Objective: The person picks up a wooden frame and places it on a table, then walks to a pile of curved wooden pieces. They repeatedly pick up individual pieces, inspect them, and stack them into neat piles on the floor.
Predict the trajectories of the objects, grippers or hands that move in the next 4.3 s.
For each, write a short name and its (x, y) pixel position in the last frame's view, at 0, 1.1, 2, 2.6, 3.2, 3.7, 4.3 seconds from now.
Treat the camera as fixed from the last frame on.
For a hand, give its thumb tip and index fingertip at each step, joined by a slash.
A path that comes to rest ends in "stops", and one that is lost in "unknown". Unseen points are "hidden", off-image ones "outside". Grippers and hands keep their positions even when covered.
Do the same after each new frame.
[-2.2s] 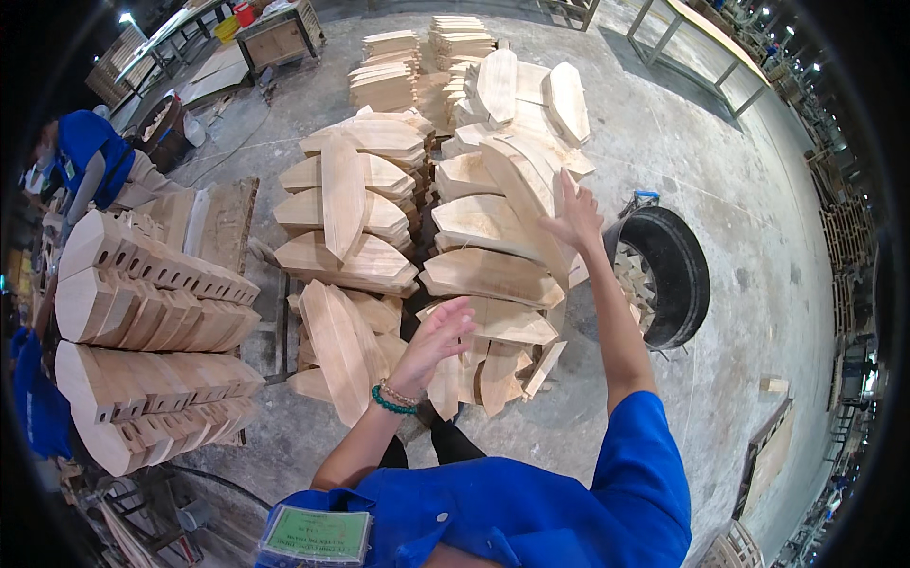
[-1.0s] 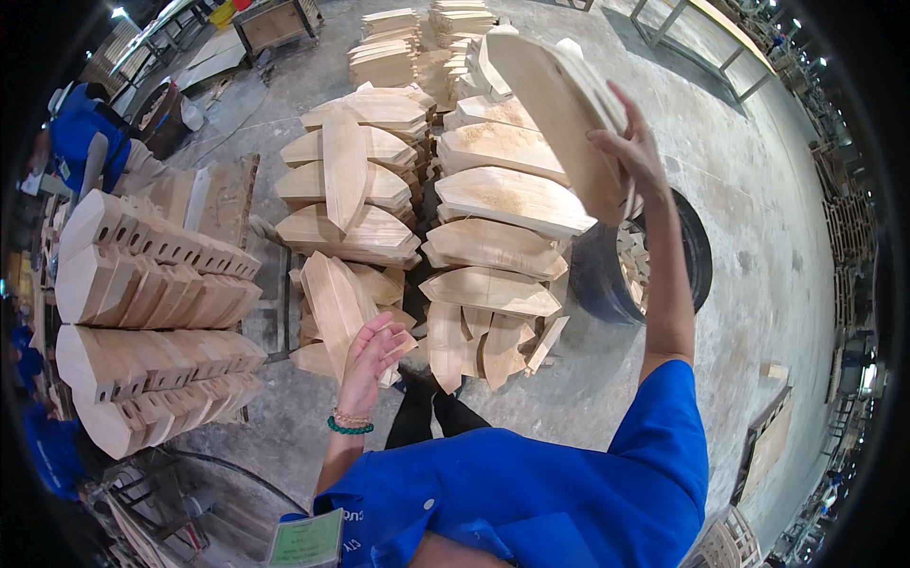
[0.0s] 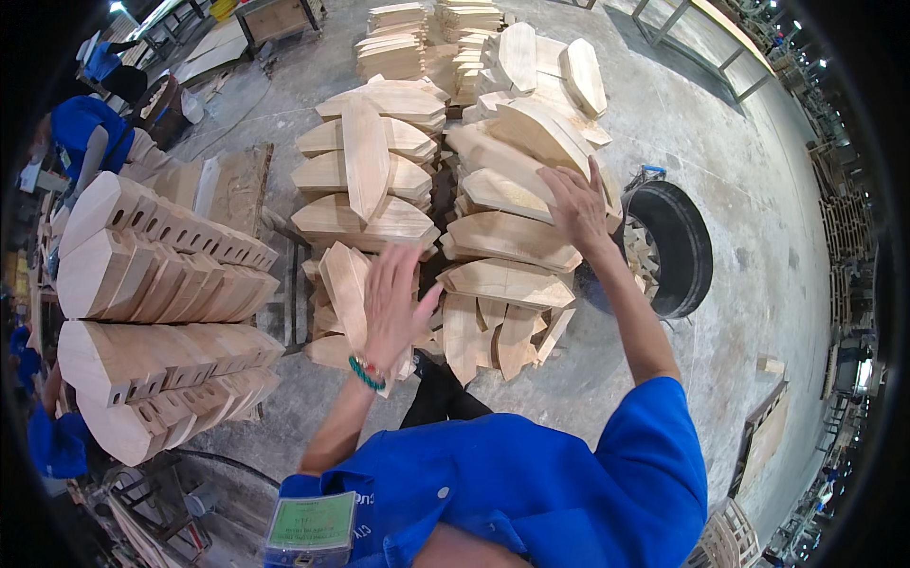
curved wooden piece: (547, 149) (354, 297) (366, 303) (367, 316) stops
curved wooden piece: (562, 149) (586, 151) (627, 132) (397, 293) (345, 317) (320, 491) (149, 469)
left hand: (437, 290)/(418, 244) (318, 290)/(329, 289) (330, 306)/(324, 296) (395, 290)/(381, 278) (328, 318)/(335, 315) (316, 489)/(298, 490) (138, 471)/(144, 470)
right hand: (555, 197)/(541, 173) (595, 148)/(594, 141) (647, 139)/(646, 137) (408, 231)/(405, 212) (358, 344)/(360, 320) (435, 312)/(423, 303) (390, 327)/(391, 313)

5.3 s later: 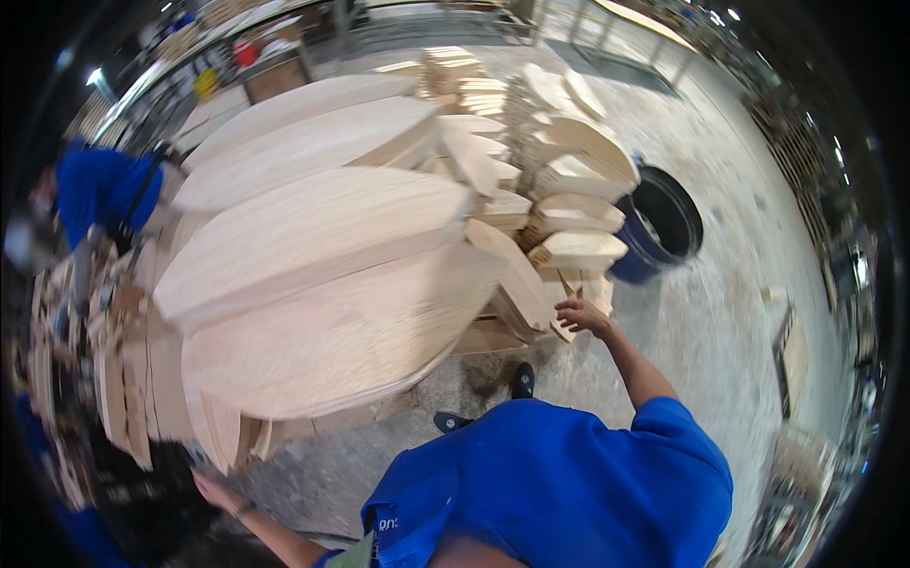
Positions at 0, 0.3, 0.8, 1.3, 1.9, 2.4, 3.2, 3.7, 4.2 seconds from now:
curved wooden piece: (590, 149) (590, 149) (591, 135) (615, 144) (487, 289) (486, 286) (480, 280) stops
curved wooden piece: hidden hidden hidden (608, 227) (608, 227) (582, 249) (606, 249) (635, 158) (603, 132)
curved wooden piece: hidden hidden hidden hidden hidden hidden (599, 257) (640, 160) (611, 131)
left hand: (196, 463)/(192, 455) (327, 475)/(327, 479) (468, 419)/(464, 425) (503, 402)/(496, 407) (505, 256)/(474, 263) (524, 260)/(484, 240) (575, 258)/(574, 267) (618, 175)/(608, 176) (593, 207)/(584, 206)
right hand: (562, 311)/(558, 308) (593, 294)/(592, 304) (605, 145)/(613, 128) (625, 147)/(629, 136) (532, 261)/(525, 254) (626, 246)/(625, 252) (610, 268)/(604, 287) (661, 183)/(644, 181) (607, 161)/(616, 131)

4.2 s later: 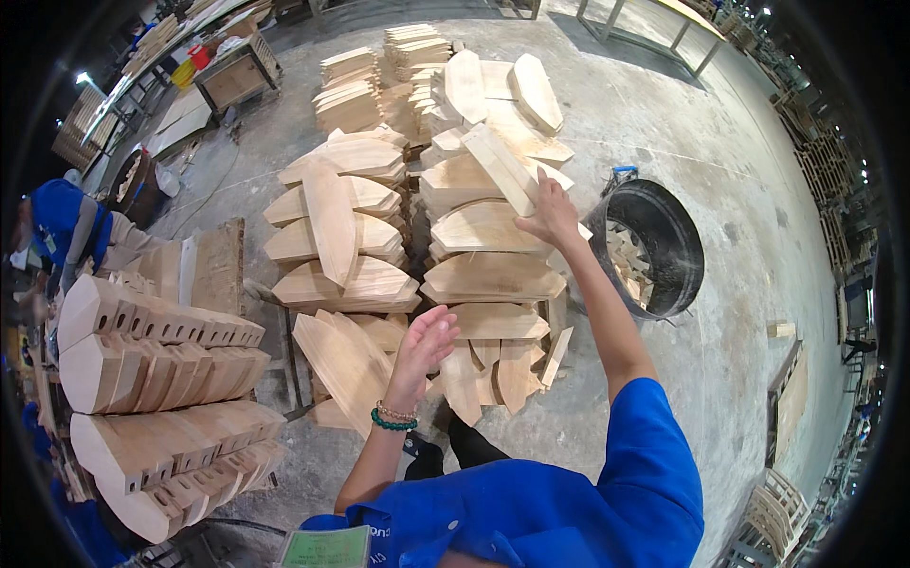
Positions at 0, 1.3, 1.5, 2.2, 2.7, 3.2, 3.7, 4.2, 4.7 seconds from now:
curved wooden piece: (505, 173) (522, 181) (521, 200) (439, 287) (350, 371) (343, 379) (317, 378) stops
curved wooden piece: (519, 170) (534, 175) (535, 190) (528, 191) (528, 191) (486, 193) (319, 452) outside (126, 470)
left hand: (442, 322)/(444, 308) (411, 344)/(415, 330) (422, 351)/(428, 339) (328, 363)/(322, 353) (355, 359)/(325, 353) (349, 371)/(297, 360) (340, 453)/(316, 435) outside (120, 475)/(124, 471)
right hand: (519, 214)/(540, 164) (537, 182)/(540, 147) (533, 186)/(545, 155) (448, 309)/(463, 251) (447, 297)/(477, 258) (517, 224)/(528, 177) (392, 395)/(349, 408) (338, 492)/(307, 487) (346, 491)/(326, 480)

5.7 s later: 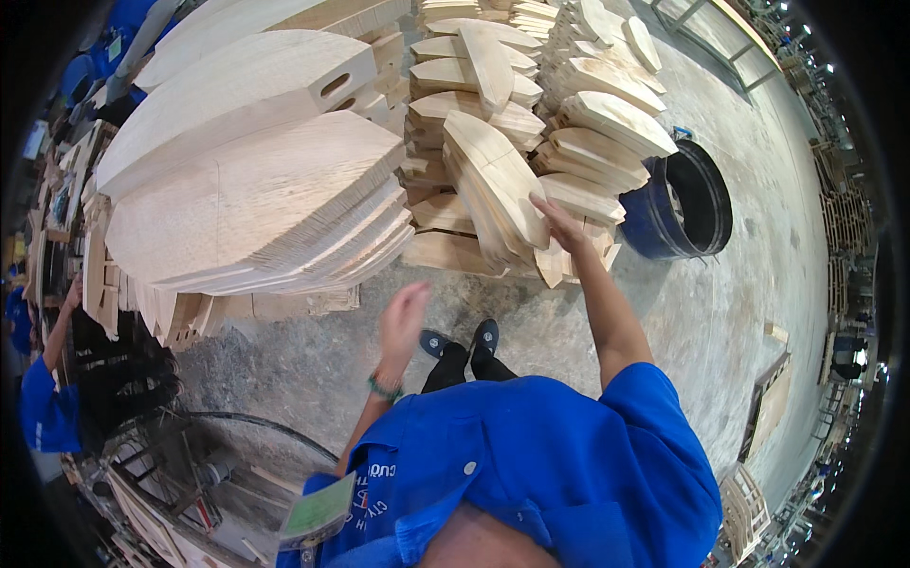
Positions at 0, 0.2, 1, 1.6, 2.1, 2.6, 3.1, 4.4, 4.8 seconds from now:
curved wooden piece: (498, 177) (507, 180) (433, 338) (177, 368) (143, 225) hidden hidden hidden hidden
bunch of curved wooden pieces: hidden hidden hidden hidden hidden (611, 157) (611, 157) (670, 97) (647, 84)
left hand: (425, 294)/(424, 281) (492, 217)/(481, 218) (443, 358)/(449, 350) (189, 415)/(199, 400) (157, 301)/(144, 263) (292, 367)/(284, 371) (451, 278)/(448, 277) (693, 104)/(671, 95) (647, 115)/(624, 105)
right hand: (543, 201)/(543, 197) (535, 201)/(523, 202) (461, 312)/(449, 320) (175, 371)/(197, 325) (258, 369)/(263, 350) (526, 339)/(524, 340) (675, 189)/(662, 196) (696, 118)/(692, 106) (660, 106)/(667, 74)

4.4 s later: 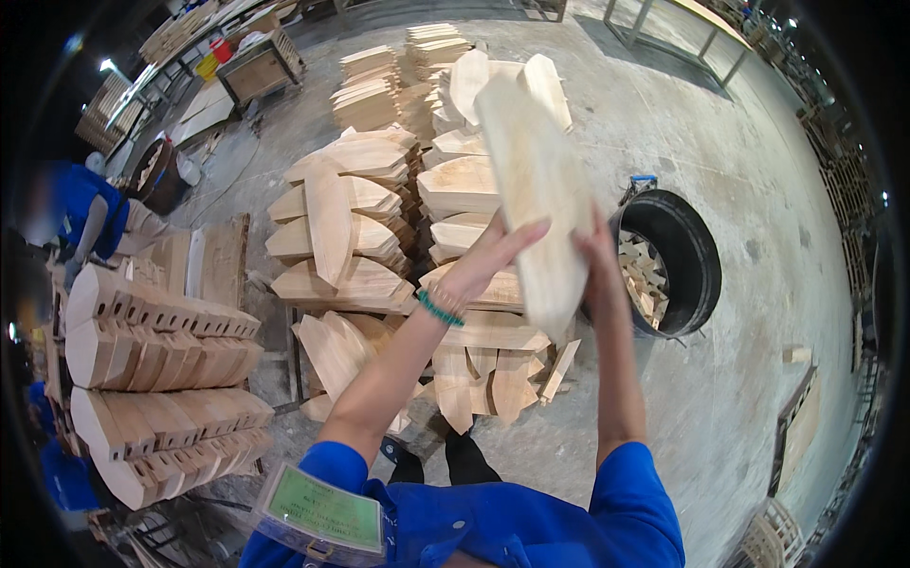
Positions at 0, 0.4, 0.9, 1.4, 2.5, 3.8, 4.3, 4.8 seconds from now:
bunch of curved wooden pieces: (537, 199) (526, 172) (532, 160) (547, 188) (354, 381) (342, 387) (335, 381) (335, 381)
curved wooden piece with blue mark: hidden hidden hidden hidden hidden (532, 189) (490, 178) (427, 369)
curved wooden piece with blue mark: hidden hidden hidden hidden hidden (514, 211) (478, 190) (396, 368)
left hand: (546, 222)/(533, 199) (460, 278)/(451, 251) (349, 335)/(356, 318) (324, 355)/(329, 341) (320, 374)/(340, 371) (337, 386)/(291, 376) (378, 354)/(349, 328) (394, 375)/(415, 352)
right hand: (570, 232)/(581, 196) (545, 202)/(548, 147) (559, 159)/(566, 130) (551, 218)/(561, 168) (367, 379)/(370, 365) (533, 215)/(552, 168) (523, 213)/(521, 175) (423, 390)/(381, 396)

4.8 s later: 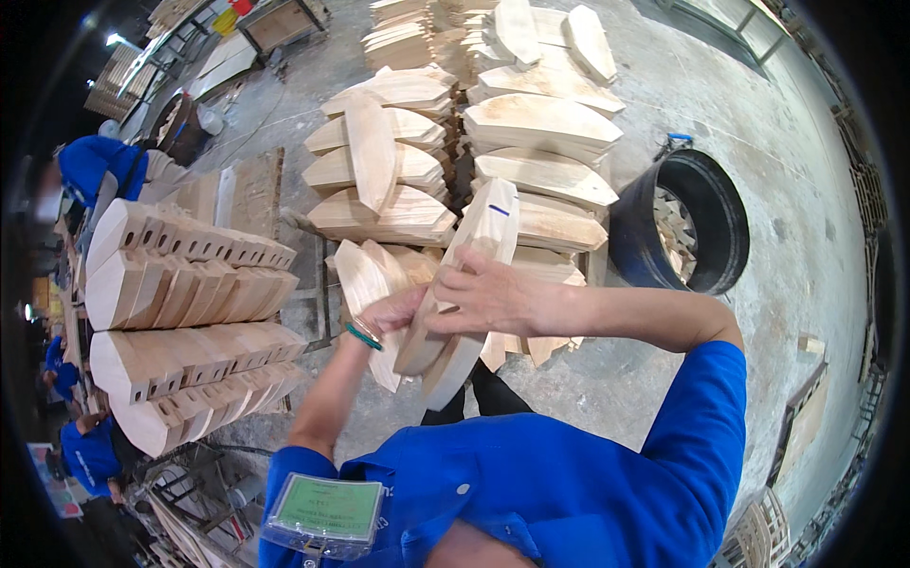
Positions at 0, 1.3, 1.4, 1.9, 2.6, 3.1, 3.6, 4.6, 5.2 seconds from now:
curved wooden piece with blue mark: (476, 291) (358, 446) (351, 453) (314, 486) (238, 511) (132, 416) (132, 403) hidden hidden
curved wooden piece with blue mark: (444, 291) (424, 359) (416, 366) (380, 394) (260, 443) (226, 419) (183, 392) (150, 371) hidden
left hand: (440, 300)/(459, 279) (360, 485)/(352, 426) (338, 490)/(351, 446) (305, 510)/(311, 487) (227, 527)/(228, 513) (114, 409)/(120, 399) (122, 408)/(119, 384) (136, 413)/(142, 394) (147, 435)/(149, 418)
right hand: (472, 312)/(431, 317) (427, 385)/(390, 385) (416, 403)/(374, 402) (352, 455)/(331, 435) (245, 500)/(218, 466) (205, 488)/(189, 445) (150, 463)/(142, 421) (191, 444)/(193, 430) (296, 425)/(298, 412)

